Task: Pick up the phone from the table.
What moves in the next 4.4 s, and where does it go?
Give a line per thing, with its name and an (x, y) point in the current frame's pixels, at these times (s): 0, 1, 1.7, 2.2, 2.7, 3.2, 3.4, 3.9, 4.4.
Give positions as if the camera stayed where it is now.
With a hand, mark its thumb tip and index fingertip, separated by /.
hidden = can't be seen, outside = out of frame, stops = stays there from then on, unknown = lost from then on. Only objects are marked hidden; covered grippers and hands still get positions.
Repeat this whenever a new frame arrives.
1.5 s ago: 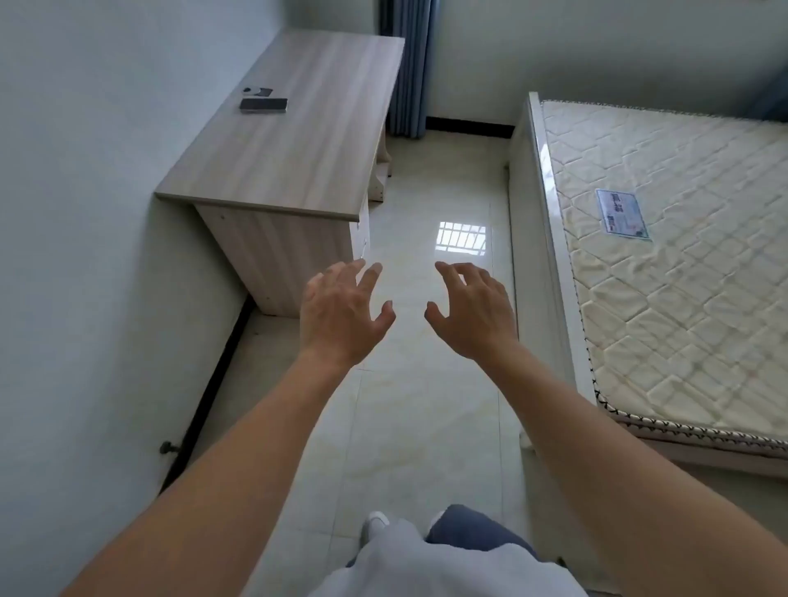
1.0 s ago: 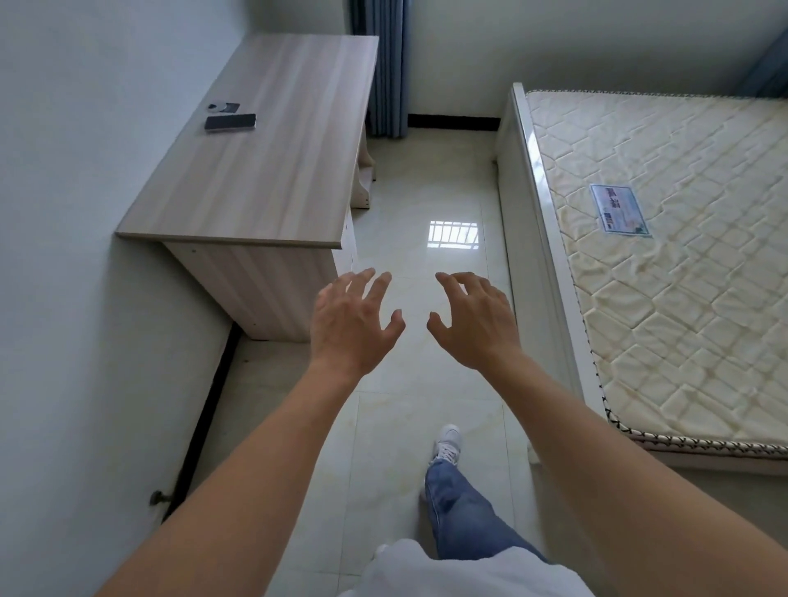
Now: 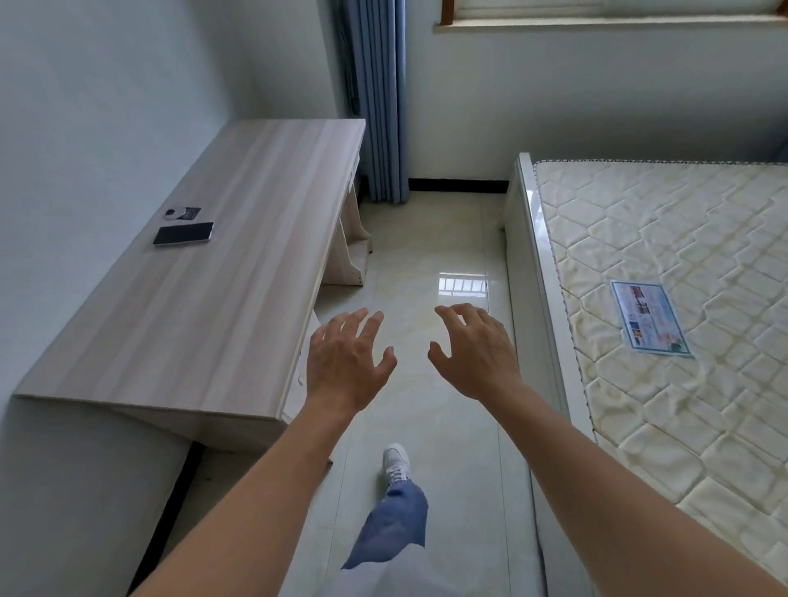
black smartphone: (183, 234) (183, 234) (183, 234) (183, 234) (183, 234) (183, 234) (180, 235) (179, 234) (192, 215)
left hand: (391, 349)/(376, 317) (366, 176)/(356, 171) (304, 169)/(286, 168) (231, 186)/(212, 193) (203, 205)/(190, 219) (183, 220)/(175, 239) (180, 219)/(164, 243) (181, 221)/(164, 238) (184, 205)/(175, 213)
right hand: (433, 345)/(442, 311) (399, 165)/(400, 153) (323, 145)/(313, 138) (250, 166)/(236, 161) (228, 187)/(215, 185) (215, 212)/(203, 211) (213, 217)/(201, 215) (213, 218)/(205, 217) (205, 200)/(215, 205)

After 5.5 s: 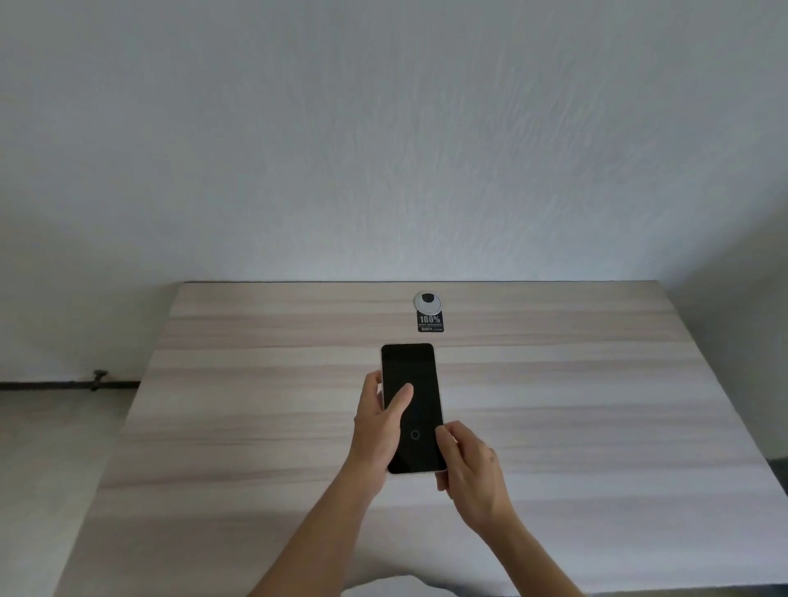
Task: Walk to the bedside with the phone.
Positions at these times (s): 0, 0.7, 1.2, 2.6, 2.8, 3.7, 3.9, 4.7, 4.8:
black smartphone: (412, 407) (315, 578) outside hidden hidden hidden hidden hidden hidden
left hand: (411, 384)/(402, 379) (294, 572)/(278, 571) outside unknown
right hand: (442, 431)/(432, 456) (366, 582)/outside outside outside unknown

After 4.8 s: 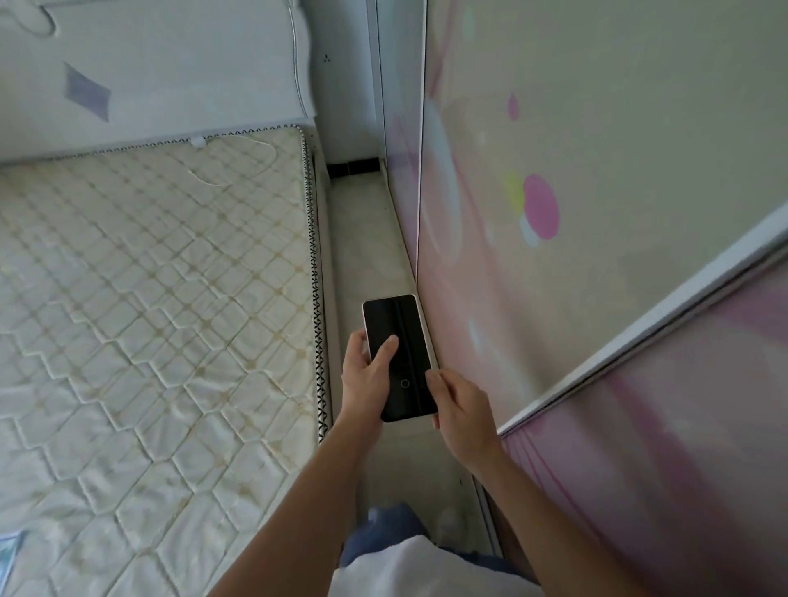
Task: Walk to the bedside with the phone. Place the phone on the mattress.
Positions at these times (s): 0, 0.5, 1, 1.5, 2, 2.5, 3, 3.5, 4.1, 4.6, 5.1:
black smartphone: (400, 357) (354, 250) (311, 183) (311, 124) (319, 84) (313, 46) (290, 33) (244, 28) (210, 53) (213, 98) (224, 166)
left hand: (394, 340)/(389, 340) (346, 229)/(343, 229) (300, 161)/(300, 166) (303, 101)/(301, 107) (313, 63)/(312, 68) (305, 29)/(305, 32) (282, 17)/(281, 22) (236, 14)/(235, 18) (199, 39)/(197, 46) (204, 88)/(202, 95) (216, 159)/(213, 163)
right hand: (429, 376)/(420, 398) (370, 253)/(363, 267) (320, 176)/(316, 192) (320, 113)/(316, 124) (327, 67)/(326, 84) (317, 26)/(318, 47) (292, 12)/(291, 26) (250, 9)/(254, 16) (213, 33)/(224, 35) (211, 79)/(223, 79) (231, 143)/(231, 149)

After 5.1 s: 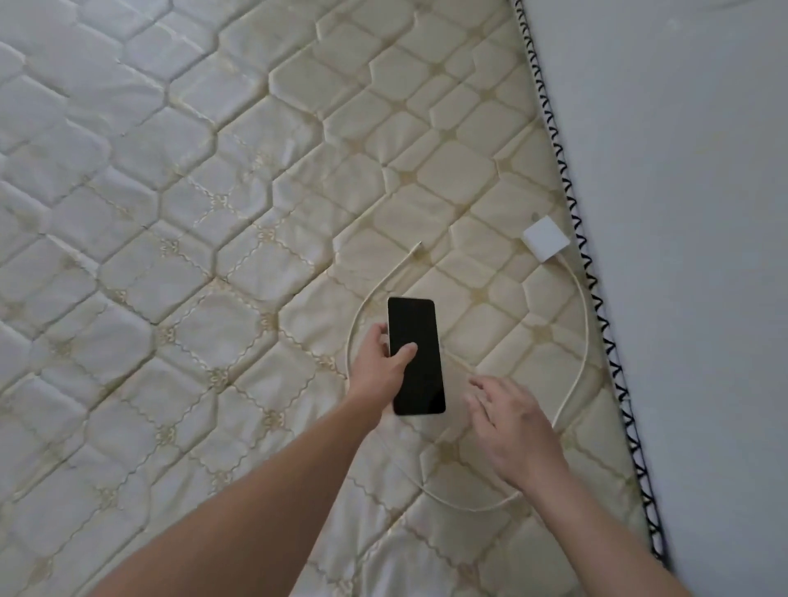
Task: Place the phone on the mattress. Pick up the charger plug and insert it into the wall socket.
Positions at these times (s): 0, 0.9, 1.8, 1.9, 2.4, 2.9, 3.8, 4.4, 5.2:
white charger plug: (545, 239) (545, 239) (503, 256) (494, 263) (558, 366) outside outside outside outside
white charging cable: (486, 508) (486, 508) (374, 434) (376, 434) (424, 488) outside outside outside outside
left hand: (412, 345)/(403, 335) (359, 301)/(353, 265) (354, 330)/(362, 255) (351, 329)/(362, 254) (372, 328)/(396, 262) outside unknown
right hand: (471, 396)/(469, 382) (484, 355)/(496, 319) (486, 264)/(515, 260) (480, 267)/(501, 260) (531, 375)/(542, 374) outside outside outside outside

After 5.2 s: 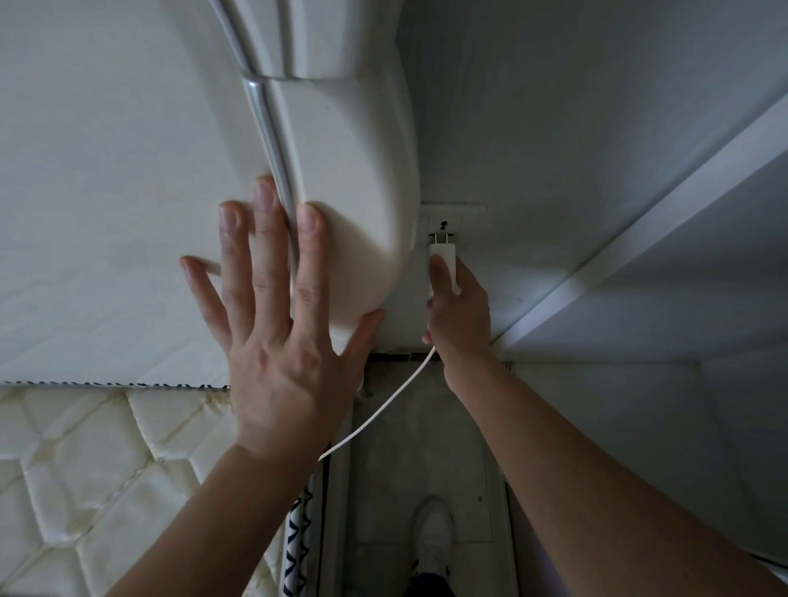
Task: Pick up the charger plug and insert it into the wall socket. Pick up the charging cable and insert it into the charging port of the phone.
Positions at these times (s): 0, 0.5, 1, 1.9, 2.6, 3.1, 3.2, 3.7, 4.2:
white charging cable: (372, 418) (380, 410) (364, 444) (381, 402) stops
left hand: (376, 295)/(289, 213) (380, 293)/(293, 215) (378, 295)/(290, 215) (349, 351)/(299, 219) unknown
right hand: (436, 255)/(425, 258) (435, 259)/(425, 272) (425, 243)/(418, 277) (432, 279)/(464, 253) unknown

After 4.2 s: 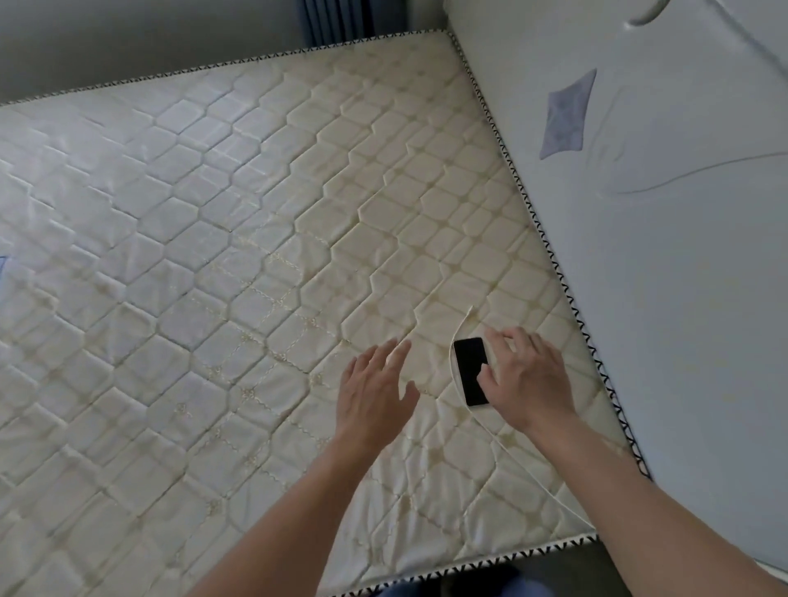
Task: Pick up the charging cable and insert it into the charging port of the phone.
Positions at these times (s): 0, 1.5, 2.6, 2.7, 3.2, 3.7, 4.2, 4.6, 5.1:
black smartphone: (472, 369) (472, 369) (472, 369) (472, 369) (485, 354) stops
white charging cable: (523, 469) (472, 449) (435, 501) (437, 497) (429, 483) (425, 479) (430, 483) (429, 482) (418, 480)
left hand: (412, 383)/(404, 338) (426, 390)/(416, 339) (492, 397)/(497, 359) (492, 388)/(498, 351) (487, 368)/(492, 328) (487, 369)/(492, 328) (486, 369)/(492, 328) (485, 370)/(491, 329) (485, 371)/(495, 319)
right hand: (486, 371)/(490, 342) (456, 326)/(457, 329) (491, 418)/(494, 425) (494, 413)/(495, 419) (487, 399)/(488, 406) (483, 397)/(485, 404) stops

